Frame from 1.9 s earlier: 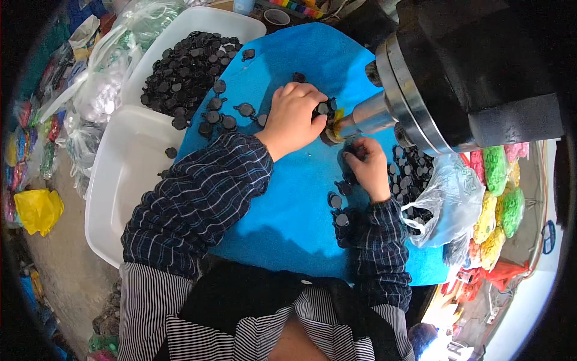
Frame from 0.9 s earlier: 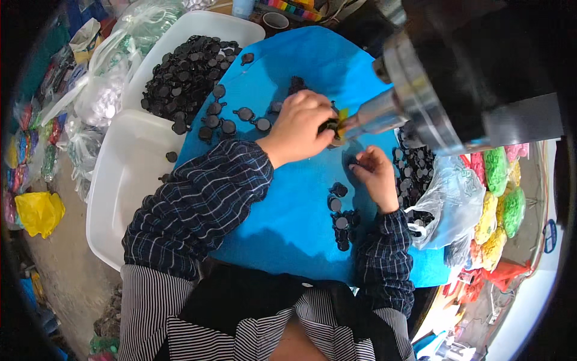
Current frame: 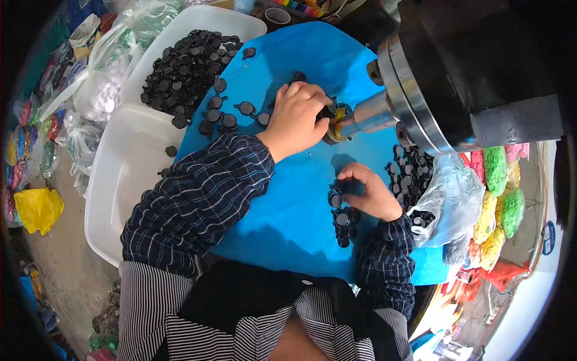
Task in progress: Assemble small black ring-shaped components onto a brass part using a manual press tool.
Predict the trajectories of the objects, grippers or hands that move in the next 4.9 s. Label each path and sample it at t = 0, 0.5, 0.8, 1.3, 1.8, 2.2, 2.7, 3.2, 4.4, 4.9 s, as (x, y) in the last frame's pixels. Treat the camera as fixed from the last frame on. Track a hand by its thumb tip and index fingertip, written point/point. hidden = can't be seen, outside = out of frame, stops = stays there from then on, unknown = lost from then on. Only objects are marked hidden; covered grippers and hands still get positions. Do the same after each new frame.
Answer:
bunch of black plastic discs: (326, 110) (327, 105) (326, 107) (323, 104) (309, 106) (227, 68) hidden hidden hidden hidden
black plastic disc: (346, 186) (338, 131) hidden hidden hidden hidden hidden hidden hidden hidden
black plastic disc: (335, 199) (335, 199) (347, 184) (341, 133) hidden hidden hidden hidden hidden hidden
black plastic disc: hidden hidden hidden hidden hidden hidden hidden (352, 146) (339, 129) hidden
left hand: (325, 119)/(327, 103) (323, 118)/(322, 102) (324, 120)/(324, 104) (321, 116)/(319, 103) (314, 142)/(339, 118) (240, 92)/(247, 74) (275, 108)/(285, 89) (365, 141)/(363, 118) (322, 116)/(318, 104) (325, 120)/(321, 107)
right hand: (347, 199)/(342, 177) (345, 143)/(355, 133) (336, 201)/(342, 185) (344, 140)/(352, 132) (314, 241)/(330, 210) (339, 164)/(346, 154) (372, 139)/(374, 136) (338, 147)/(351, 134) (337, 137)/(347, 123) (354, 149)/(358, 138)

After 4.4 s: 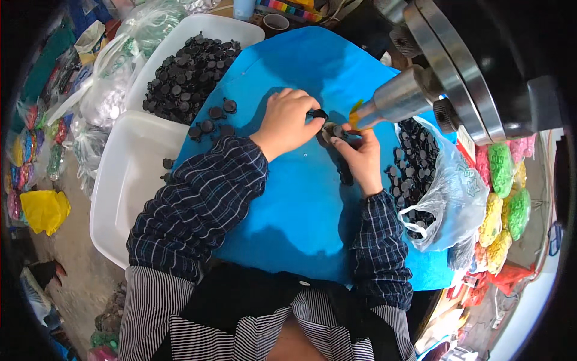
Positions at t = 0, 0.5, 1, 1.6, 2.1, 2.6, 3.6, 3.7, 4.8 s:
handful of black plastic discs: (317, 115) (314, 116) (317, 113) (319, 116) (324, 126) (318, 114) (325, 128) (323, 120) (318, 114)
black plastic disc: hidden hidden (353, 161) (338, 132) hidden hidden hidden hidden hidden
black plastic disc: hidden hidden hidden hidden (347, 180) (347, 180) (355, 151) (342, 136) hidden
heap of black plastic discs: hidden hidden hidden hidden hidden hidden hidden (402, 162) (387, 159)
left hand: (318, 119)/(315, 108) (322, 123)/(318, 111) (318, 117)/(316, 105) (321, 121)/(319, 109) (327, 133)/(328, 119) (321, 119)/(321, 107) (328, 132)/(329, 119) (326, 127)/(324, 115) (321, 120)/(318, 110)
right hand: (335, 140)/(345, 126) (354, 152)/(357, 141) (345, 159)/(354, 141) (341, 139)/(353, 125) (357, 160)/(367, 146) (351, 166)/(358, 159) (347, 159)/(364, 141) (342, 145)/(361, 129) (377, 150)/(389, 144)

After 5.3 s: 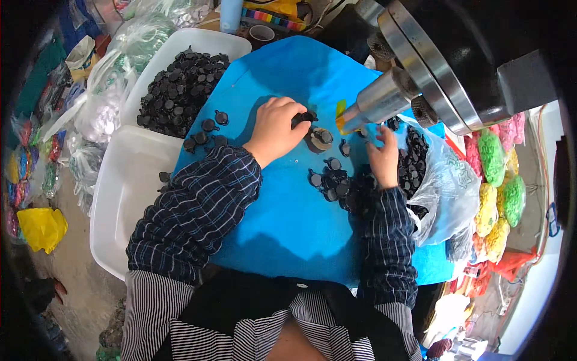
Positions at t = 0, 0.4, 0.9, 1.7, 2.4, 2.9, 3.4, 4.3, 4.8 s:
handful of black plastic discs: (304, 118) (319, 135) (306, 120) (304, 122) (307, 121) (307, 128) (307, 122) (317, 129) (308, 122)
black plastic disc: hidden (347, 139) (324, 137) hidden hidden hidden hidden hidden hidden
black plastic disc: hidden hidden hidden hidden hidden (330, 168) (329, 138) hidden hidden
left hand: (305, 123)/(302, 110) (322, 146)/(324, 131) (305, 122)/(304, 117) (308, 125)/(304, 114) (309, 126)/(305, 114) (311, 133)/(311, 120) (310, 125)/(307, 113) (320, 134)/(317, 122) (308, 128)/(308, 115)
right hand: (370, 137)/(377, 130) (347, 142)/(356, 129) (345, 149)/(351, 136) (339, 157)/(342, 136) (331, 149)/(341, 138) (330, 172)/(334, 161) (333, 139)/(338, 128) (339, 150)/(351, 145) (339, 152)/(346, 147)

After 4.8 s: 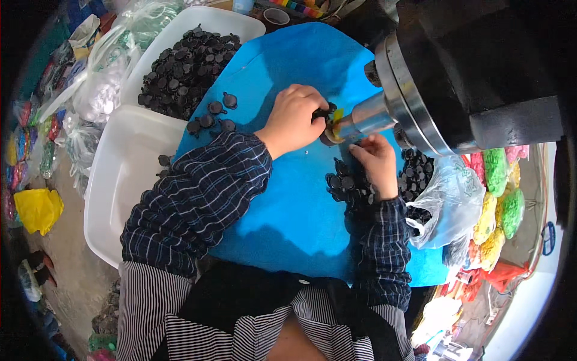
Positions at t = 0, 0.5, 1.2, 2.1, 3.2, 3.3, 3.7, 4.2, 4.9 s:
handful of black plastic discs: (323, 113) (324, 110) (326, 110) (322, 110) (325, 114) (327, 124) (323, 109) stops
black plastic disc: hidden hidden hidden hidden hidden hidden (362, 162) (343, 129) hidden
left hand: (322, 119)/(323, 105) (323, 117)/(321, 104) (324, 117)/(321, 104) (321, 118)/(318, 105) (327, 123)/(326, 108) (331, 131)/(331, 117) (321, 115)/(320, 101) (328, 120)/(327, 105) (320, 118)/(322, 104)
right hand: (351, 147)/(358, 142) (347, 149)/(359, 135) (344, 141)/(354, 130) (358, 153)/(363, 139) (354, 159)/(360, 150) (359, 154)/(369, 145) (362, 169)/(361, 151) (344, 139)/(352, 129) (351, 162)/(362, 156)

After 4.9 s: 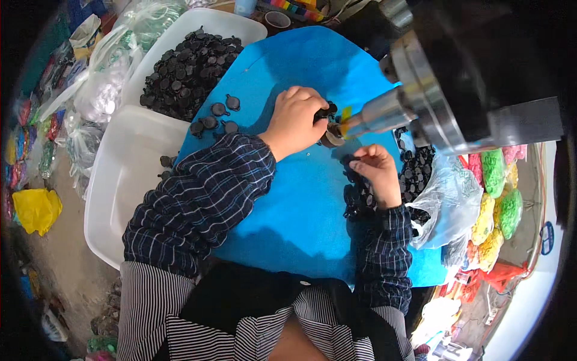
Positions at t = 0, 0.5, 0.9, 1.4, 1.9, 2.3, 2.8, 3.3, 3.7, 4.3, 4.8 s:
handful of black plastic discs: (325, 113) (333, 121) (325, 112) (327, 113) (325, 112) (331, 120) (325, 115) (323, 110) (329, 127) (326, 118) (326, 111)
black plastic disc: (349, 161) (349, 139) hidden hidden hidden hidden hidden hidden hidden hidden hidden
black plastic disc: hidden hidden (358, 176) (345, 133) hidden hidden hidden hidden hidden hidden hidden
black plastic disc: hidden hidden hidden hidden (345, 163) (348, 139) hidden hidden hidden hidden hidden
black plastic disc: hidden hidden hidden hidden hidden hidden (351, 173) (351, 173) (353, 144) hidden hidden
black plastic disc: hidden hidden hidden hidden hidden hidden hidden hidden (340, 180) (354, 163) (340, 132)
left hand: (321, 121)/(323, 108) (334, 130)/(333, 115) (322, 117)/(320, 102) (329, 121)/(326, 108) (325, 117)/(324, 104) (334, 134)/(334, 122) (326, 125)/(325, 110) (320, 119)/(320, 107) (332, 135)/(335, 121) (328, 126)/(328, 112) (325, 120)/(324, 106)
right hand: (351, 164)/(362, 158) (354, 146)/(365, 145) (352, 186)/(357, 166) (345, 139)/(359, 129) (340, 165)/(345, 153) (353, 146)/(363, 139) (357, 153)/(361, 151) (355, 171)/(357, 154) (354, 155)/(365, 146) (348, 169)/(355, 159) (343, 152)/(355, 140)

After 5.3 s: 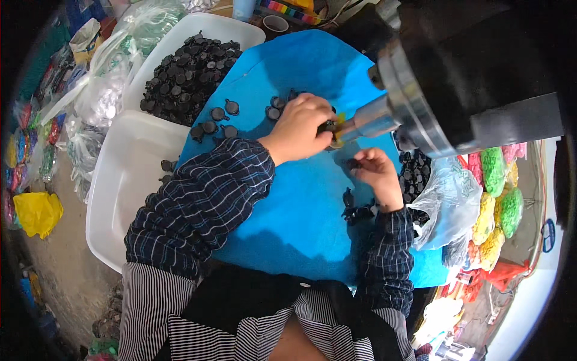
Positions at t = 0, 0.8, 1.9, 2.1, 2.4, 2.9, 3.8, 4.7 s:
handful of black plastic discs: (327, 125) (324, 115) stops
black plastic disc: hidden hidden (347, 139) (345, 139) (349, 137) (355, 133) (360, 145) hidden
left hand: (327, 132)/(330, 119) (322, 122)/(321, 110) stops
right hand: (355, 172)/(364, 158) (356, 155)/(363, 149) (341, 139)/(362, 124) (349, 136)/(361, 129) (353, 134)/(362, 132) (358, 137)/(371, 136) (357, 148)/(364, 134) (342, 201)/(353, 188)

